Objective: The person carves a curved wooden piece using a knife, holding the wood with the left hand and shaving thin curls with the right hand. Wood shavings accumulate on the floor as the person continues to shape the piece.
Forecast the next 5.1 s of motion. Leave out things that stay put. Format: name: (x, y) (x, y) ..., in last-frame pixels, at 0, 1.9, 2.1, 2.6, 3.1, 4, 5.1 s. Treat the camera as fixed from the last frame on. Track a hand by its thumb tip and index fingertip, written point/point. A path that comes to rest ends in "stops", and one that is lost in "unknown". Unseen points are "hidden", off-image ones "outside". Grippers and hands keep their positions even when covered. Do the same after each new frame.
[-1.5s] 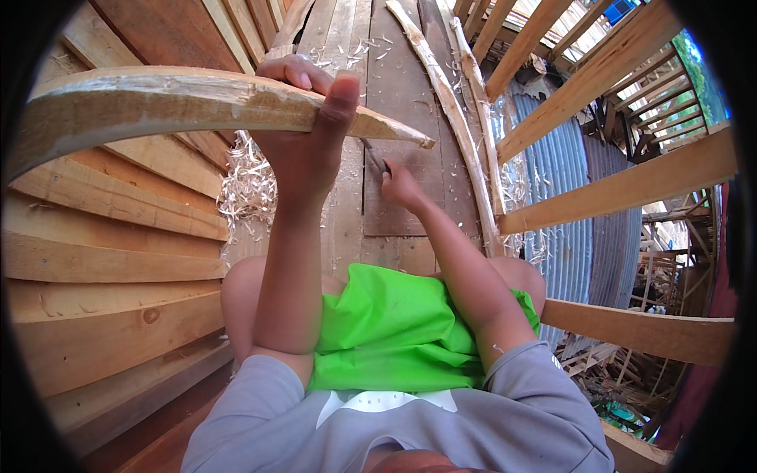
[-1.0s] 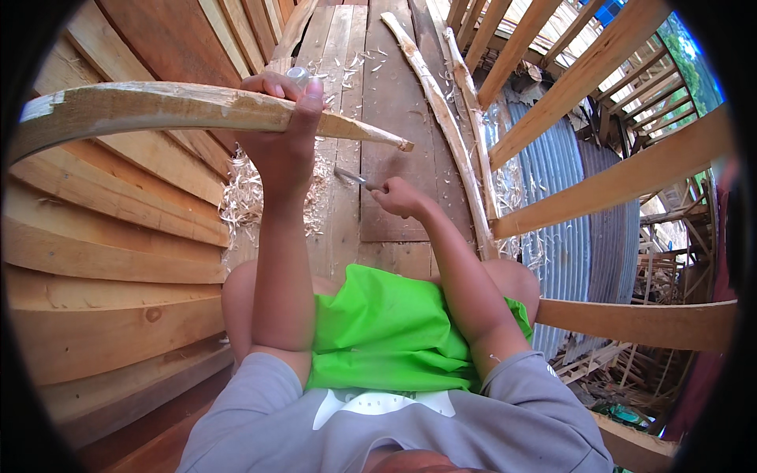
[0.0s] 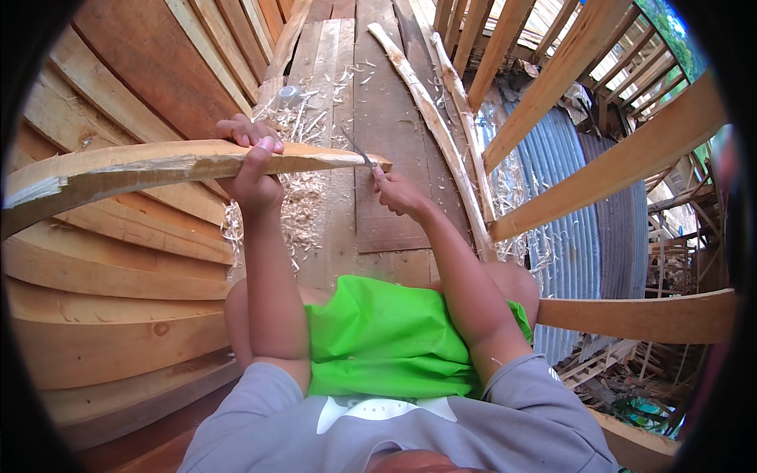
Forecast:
long tapered wooden piece: (183, 162) (175, 175) (154, 168) (132, 116) (147, 56) (173, 185) (192, 201)
carving knife: (364, 156) (365, 181) (354, 185) (351, 183) (365, 181) (350, 187) (353, 186)
left hand: (263, 144)/(240, 144) (286, 160)/(257, 158) (257, 160)/(233, 158) (259, 132)/(239, 128) (278, 111)/(266, 120) (241, 169)/(219, 169) (231, 173)/(213, 172)
right hand: (373, 171)/(377, 194) (375, 171)/(376, 204) (362, 177)/(364, 209) (364, 174)/(364, 200) (364, 177)/(365, 191) (362, 184)/(360, 205) (367, 186)/(369, 211)

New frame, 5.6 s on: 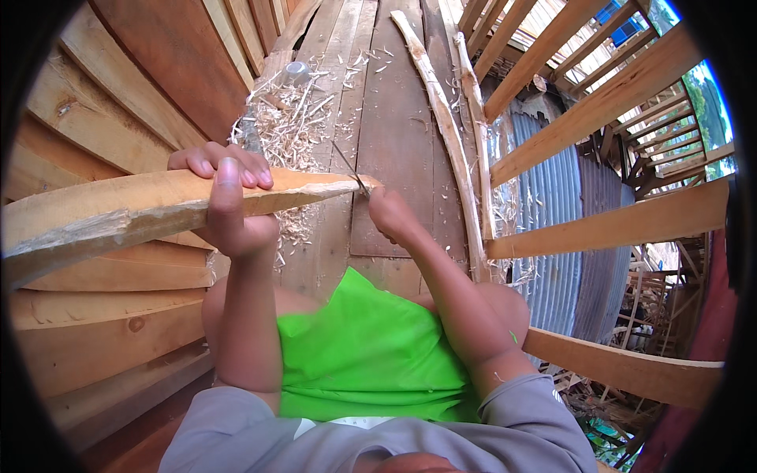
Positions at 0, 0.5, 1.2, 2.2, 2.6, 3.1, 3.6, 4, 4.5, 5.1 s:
carving knife: (356, 176) (358, 180) (362, 180) (340, 178) (342, 178) (349, 179) (367, 179) (390, 171) (371, 172) (366, 167)
right hand: (378, 189)/(373, 216) (375, 184)/(375, 210) (380, 184)/(378, 205) (370, 185)/(369, 205) (369, 185)/(371, 203) (375, 184)/(371, 202) (385, 184)/(383, 199) (400, 170)/(405, 190) (386, 179)/(379, 202) (370, 179)/(380, 200)

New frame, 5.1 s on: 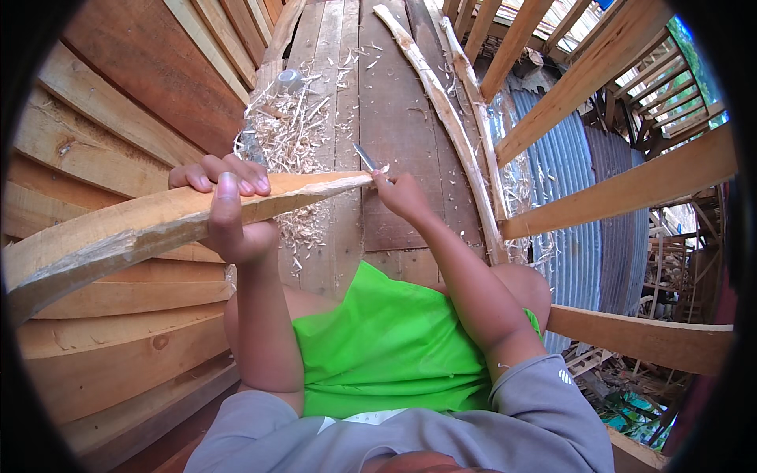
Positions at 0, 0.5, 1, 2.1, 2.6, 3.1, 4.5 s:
carving knife: (369, 163) (455, 159) (363, 166) (355, 179) (326, 176) (360, 175) (365, 176)
left hand: (223, 181)/(208, 181) (223, 180)/(207, 181) (225, 183)/(207, 181) (220, 178)/(200, 179) (215, 169)/(202, 181) stops
right hand: (374, 175)/(388, 194) (446, 155)/(429, 172) (372, 163)/(379, 189) (373, 175)/(374, 202) (360, 176)/(361, 202) (374, 176)/(372, 202) (377, 173)/(379, 195)

